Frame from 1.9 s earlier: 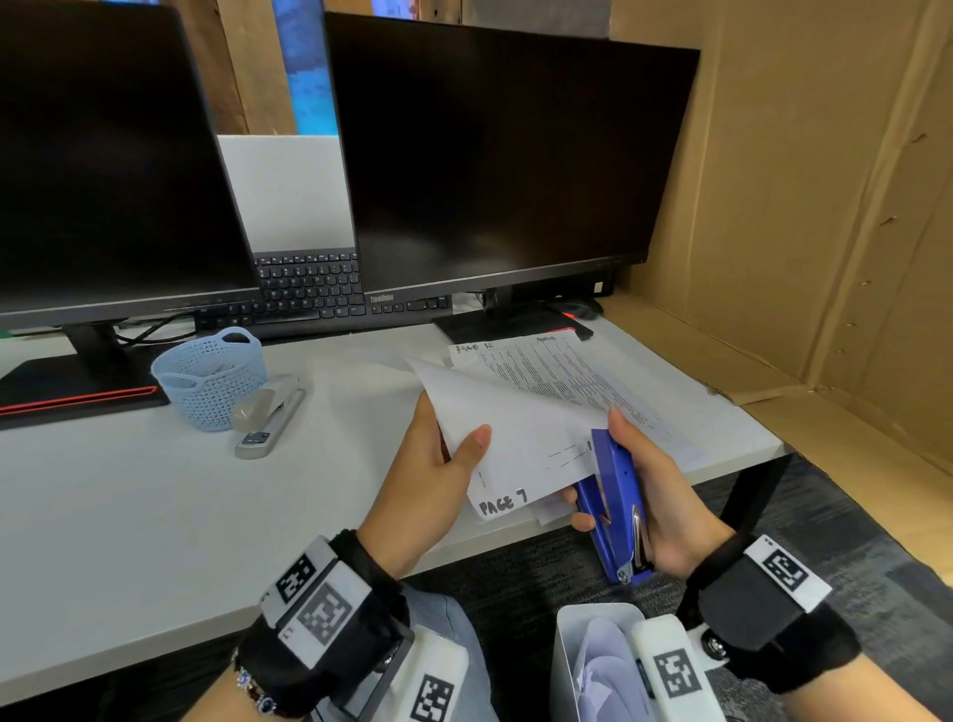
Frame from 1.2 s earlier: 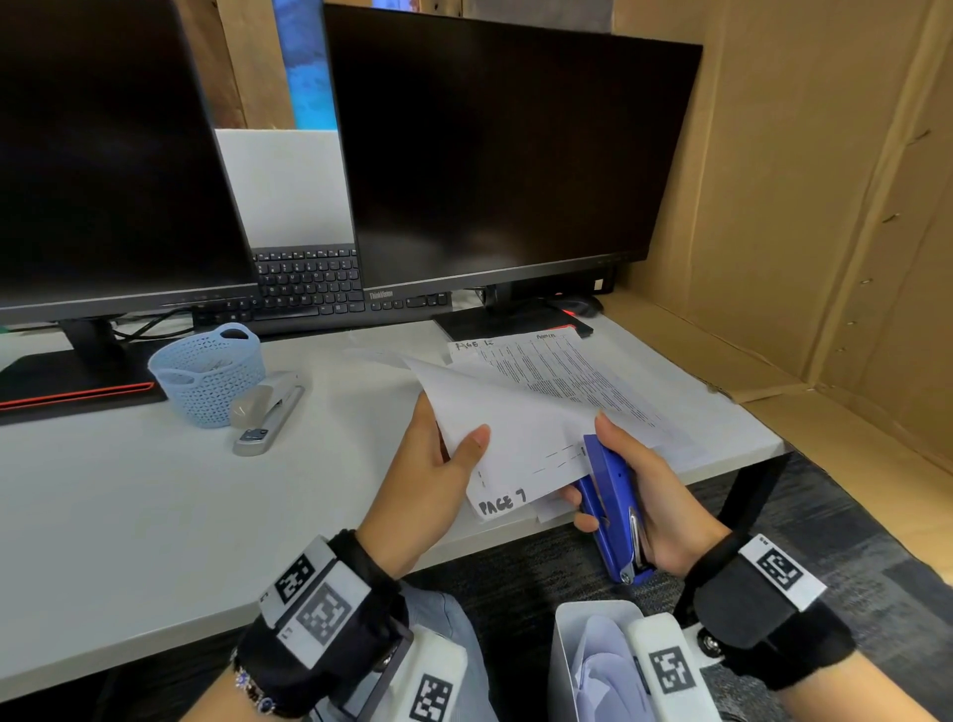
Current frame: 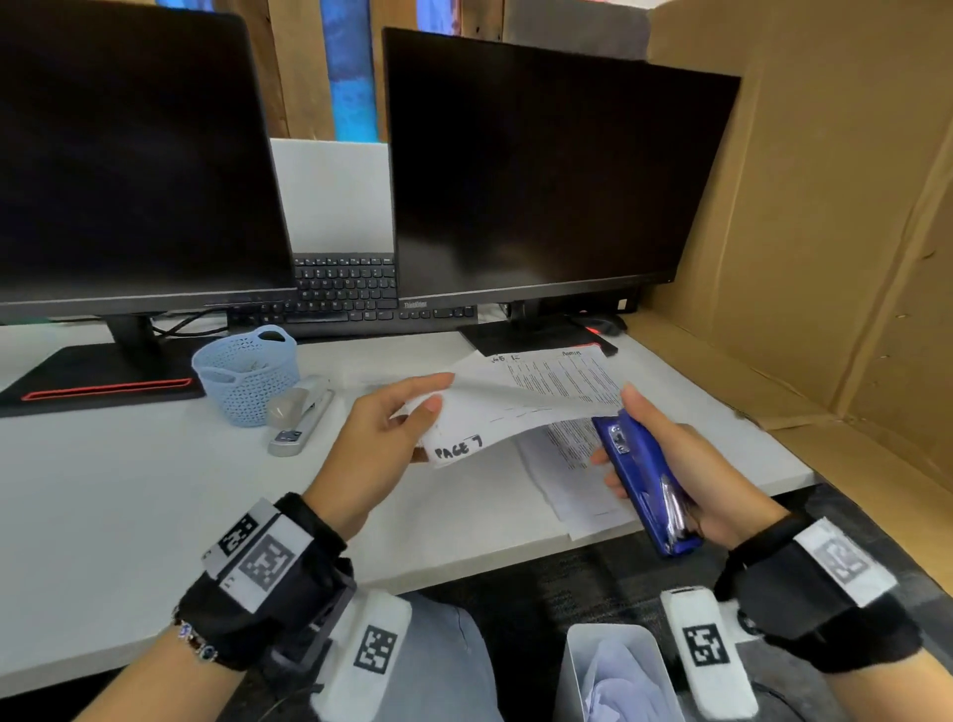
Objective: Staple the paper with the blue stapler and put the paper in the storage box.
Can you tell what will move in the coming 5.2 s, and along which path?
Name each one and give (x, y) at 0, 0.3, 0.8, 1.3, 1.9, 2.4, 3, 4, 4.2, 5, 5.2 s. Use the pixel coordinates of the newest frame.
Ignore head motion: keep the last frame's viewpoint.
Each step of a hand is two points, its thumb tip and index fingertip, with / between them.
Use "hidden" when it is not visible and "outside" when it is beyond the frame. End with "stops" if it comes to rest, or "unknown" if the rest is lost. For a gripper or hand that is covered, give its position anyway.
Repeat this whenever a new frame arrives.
white paper marked PAGE 7: (499, 414) (473, 402) (440, 407) (454, 393) (454, 413) (459, 421) (439, 406) (536, 322) (536, 307) (434, 368) (425, 363)
blue stapler: (649, 482) (645, 419) (636, 424) (645, 432) stops
left hand: (439, 398)/(452, 369) (464, 458)/(430, 344) (433, 423)/(430, 362) (431, 345)/(421, 351) (417, 324)/(433, 353) (429, 325)/(438, 358) (390, 317)/(408, 346) (366, 354)/(362, 343) (378, 344)/(380, 311) (430, 340)/(456, 328) (420, 369)/(437, 367)
right hand: (628, 394)/(595, 417) (612, 335)/(610, 390) (588, 349)/(615, 376) (498, 395)/(496, 383) (482, 370)/(490, 359) (464, 358)/(474, 362) (483, 371)/(484, 368) (666, 295)/(655, 289) (675, 299)/(655, 276) (445, 450)/(431, 380) (429, 449)/(430, 375)

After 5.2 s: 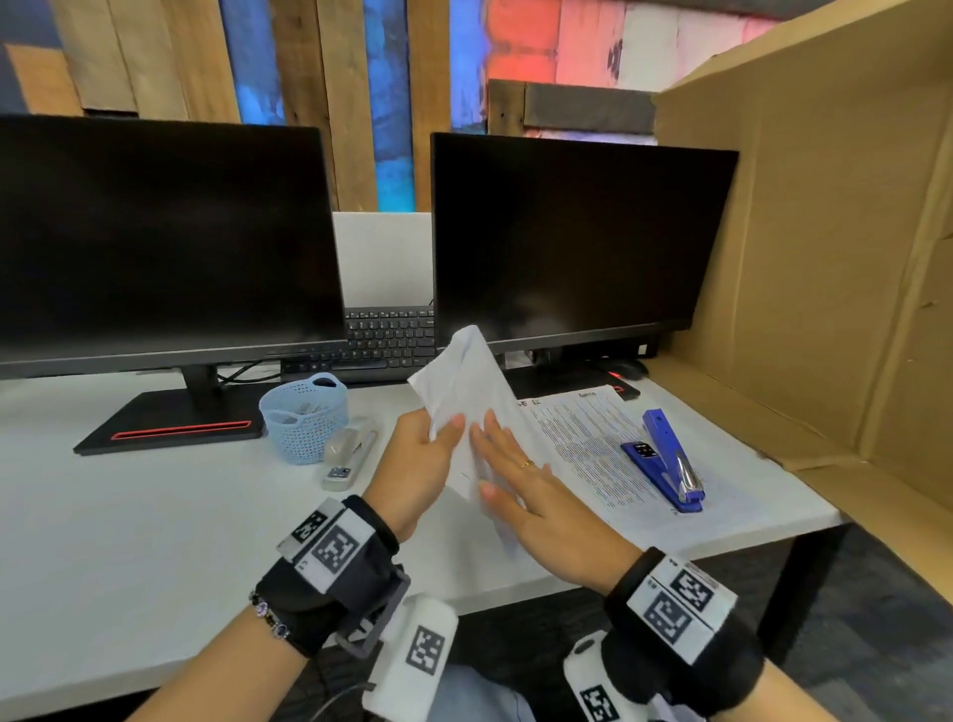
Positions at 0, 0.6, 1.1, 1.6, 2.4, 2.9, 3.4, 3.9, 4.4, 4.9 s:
white paper marked PAGE 7: (469, 405) (468, 478) (478, 530) (504, 470) (752, 685) outside outside outside outside outside
left hand: (464, 410)/(478, 409) (397, 343)/(423, 406) (452, 367)/(495, 376) (447, 362)/(453, 401) (652, 698)/(644, 650) outside/(641, 708) (646, 700)/(637, 688) (625, 698)/(614, 709) (628, 703)/(616, 691) (631, 706)/(619, 703)
right hand: (474, 481)/(474, 416) (512, 423)/(485, 420) (490, 441)/(457, 439) (485, 547)/(501, 489) (832, 686)/(800, 653) outside/(797, 708) (696, 713)/(695, 707) outside/(667, 715) outside outside

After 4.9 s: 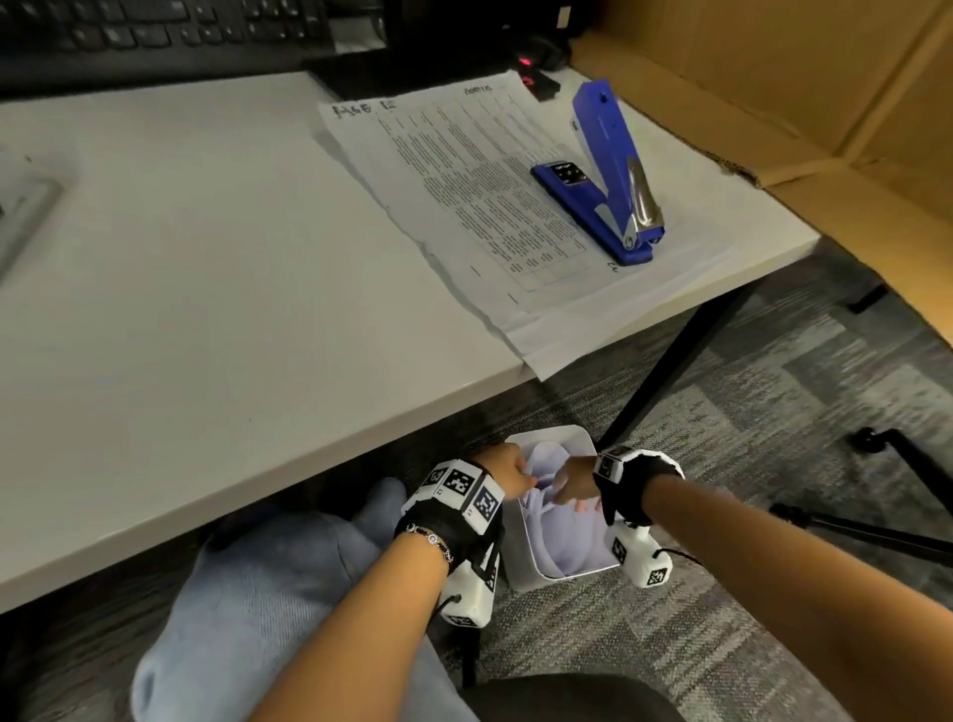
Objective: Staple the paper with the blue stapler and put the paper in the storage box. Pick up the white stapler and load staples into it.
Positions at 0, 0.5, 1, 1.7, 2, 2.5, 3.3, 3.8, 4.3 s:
white stapler: (21, 208) (21, 208) (21, 208) (21, 208) (45, 187) (88, 284) (201, 313) (194, 318) (195, 279)
left hand: (533, 476)/(520, 472) (536, 508)/(523, 498) (324, 502)/(351, 474) (96, 247)/(89, 200) outside outside (164, 338)/(143, 375) (157, 344)/(139, 372) (129, 305)/(127, 319)
right hand: (558, 501)/(557, 498) (562, 482)/(587, 501) (242, 399)/(313, 439) (187, 228)/(211, 253) (249, 199)/(272, 220) (247, 168)/(260, 192) (437, 119)/(440, 140) (302, 71)/(368, 112) (254, 81)/(335, 79)

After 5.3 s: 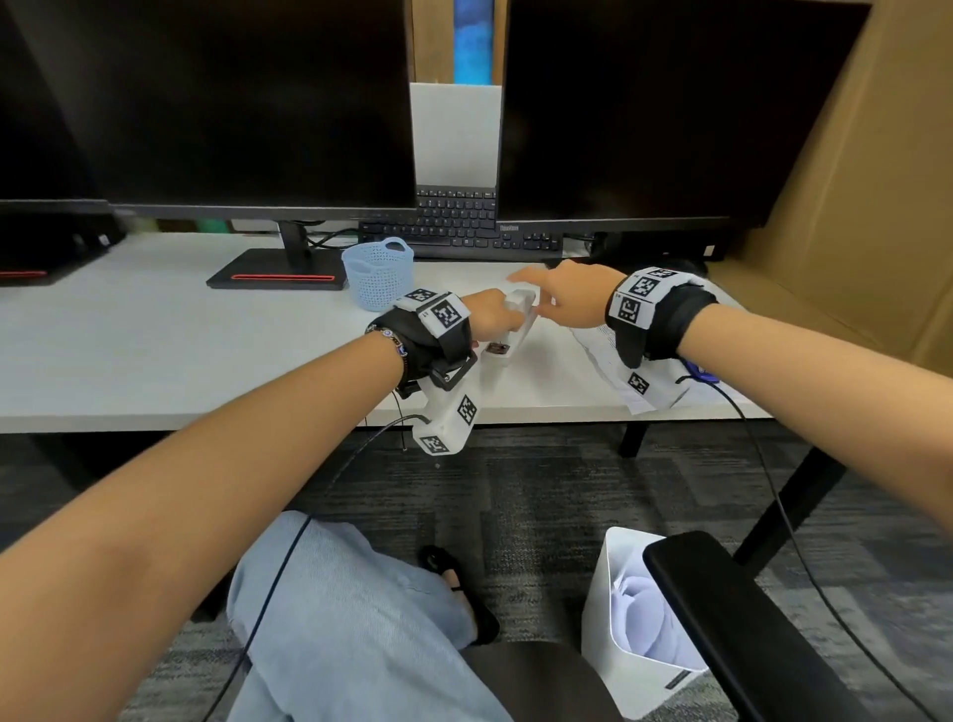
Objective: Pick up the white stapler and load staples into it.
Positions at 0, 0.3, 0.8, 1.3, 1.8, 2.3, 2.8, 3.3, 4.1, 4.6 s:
white stapler: (512, 319) (501, 319) (497, 301) (456, 222) (447, 244) (455, 239) (448, 228) (447, 215) (433, 203) (392, 206)
left hand: (515, 320)/(504, 320) (505, 314)/(491, 324) (499, 254)/(493, 266) (438, 229)/(427, 228) (451, 236)/(452, 244) (451, 232)/(454, 242) (435, 227)/(441, 220) (400, 201)/(411, 190) (361, 181)/(383, 175) (351, 193)/(395, 189)
right hand: (535, 304)/(511, 278) (525, 330)/(521, 305) (517, 302)/(530, 297) (473, 249)/(497, 250) (459, 272)/(460, 250) (466, 237)/(470, 227) (468, 233)/(473, 208) (483, 224)/(488, 209) (481, 235)/(491, 229) (428, 231)/(436, 234)

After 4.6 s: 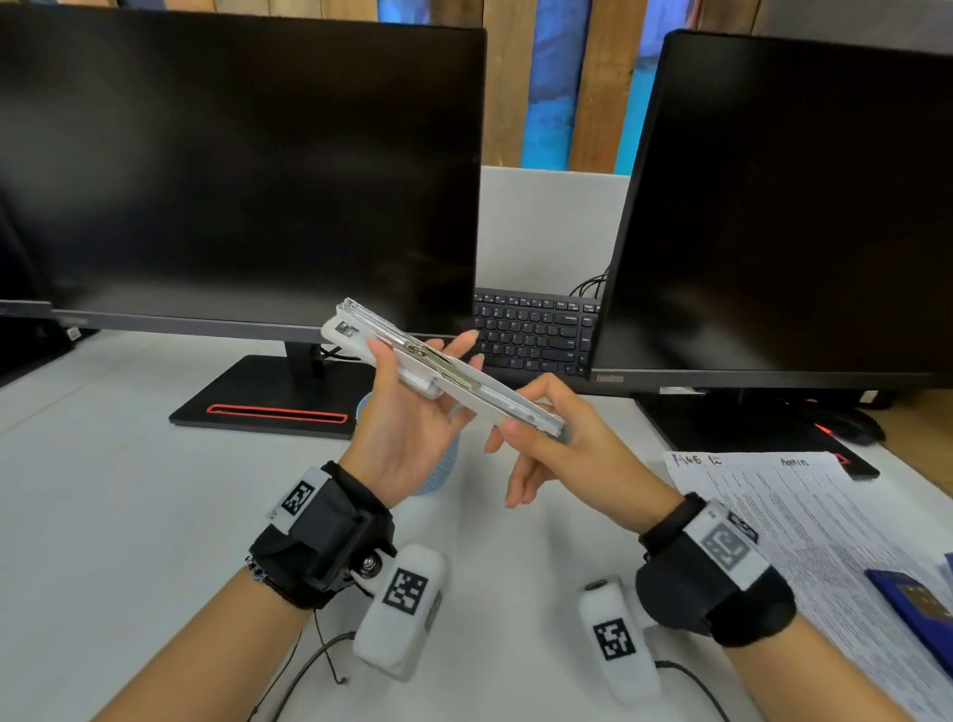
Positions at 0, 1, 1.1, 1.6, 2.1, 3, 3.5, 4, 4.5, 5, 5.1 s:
white stapler: (444, 372) (319, 384) (318, 386) (328, 388) (335, 395) (341, 402) (359, 409) (371, 410) stops
light blue plastic basket: (424, 454) (424, 454) (424, 454) (424, 438) (437, 425) (436, 420) (449, 437) (454, 423) (449, 426) stops
left hand: (378, 335)/(448, 330) (270, 343)/(317, 353) (272, 345)/(318, 356) (286, 344)/(328, 355) (288, 351)/(336, 363) (294, 356)/(344, 373) (317, 357)/(368, 385) (338, 351)/(390, 372) (331, 342)/(377, 366) (334, 340)/(385, 377) (335, 340)/(385, 379)
right hand: (501, 418)/(509, 410) (419, 417)/(412, 423) (418, 429)/(421, 434) (474, 416)/(473, 399) (462, 377)/(472, 381) (465, 374)/(470, 377) (451, 386)/(463, 384) (466, 372)/(473, 375) (470, 381)/(471, 372) (472, 440)/(456, 446) (462, 445)/(444, 438)

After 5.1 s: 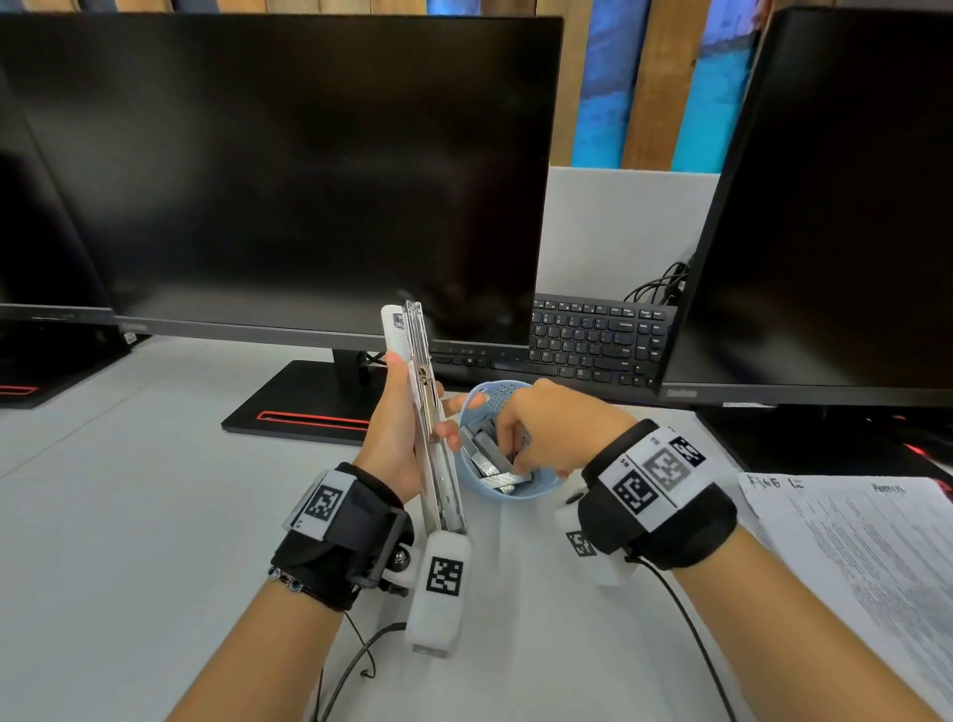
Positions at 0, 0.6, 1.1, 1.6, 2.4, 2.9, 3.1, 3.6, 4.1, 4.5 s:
small strip of staples: hidden hidden hidden hidden hidden (498, 425) (498, 416) (504, 392) (512, 368) (525, 397)
left hand: (392, 350)/(442, 391) (389, 352)/(435, 389) (399, 353)/(446, 393) (404, 358)/(452, 387) (409, 360)/(456, 398) (407, 357)/(458, 399) (405, 355)/(455, 401) (407, 351)/(455, 402) (417, 343)/(459, 400) (395, 331)/(446, 369)
right hand: (521, 462)/(501, 454) (508, 474)/(496, 453) (501, 431)/(464, 420) (491, 452)/(473, 446) (490, 443)/(481, 435) (496, 419)/(491, 416) (500, 407)/(492, 406) (501, 378)/(491, 381) (513, 351)/(506, 353) (528, 379)/(524, 386)

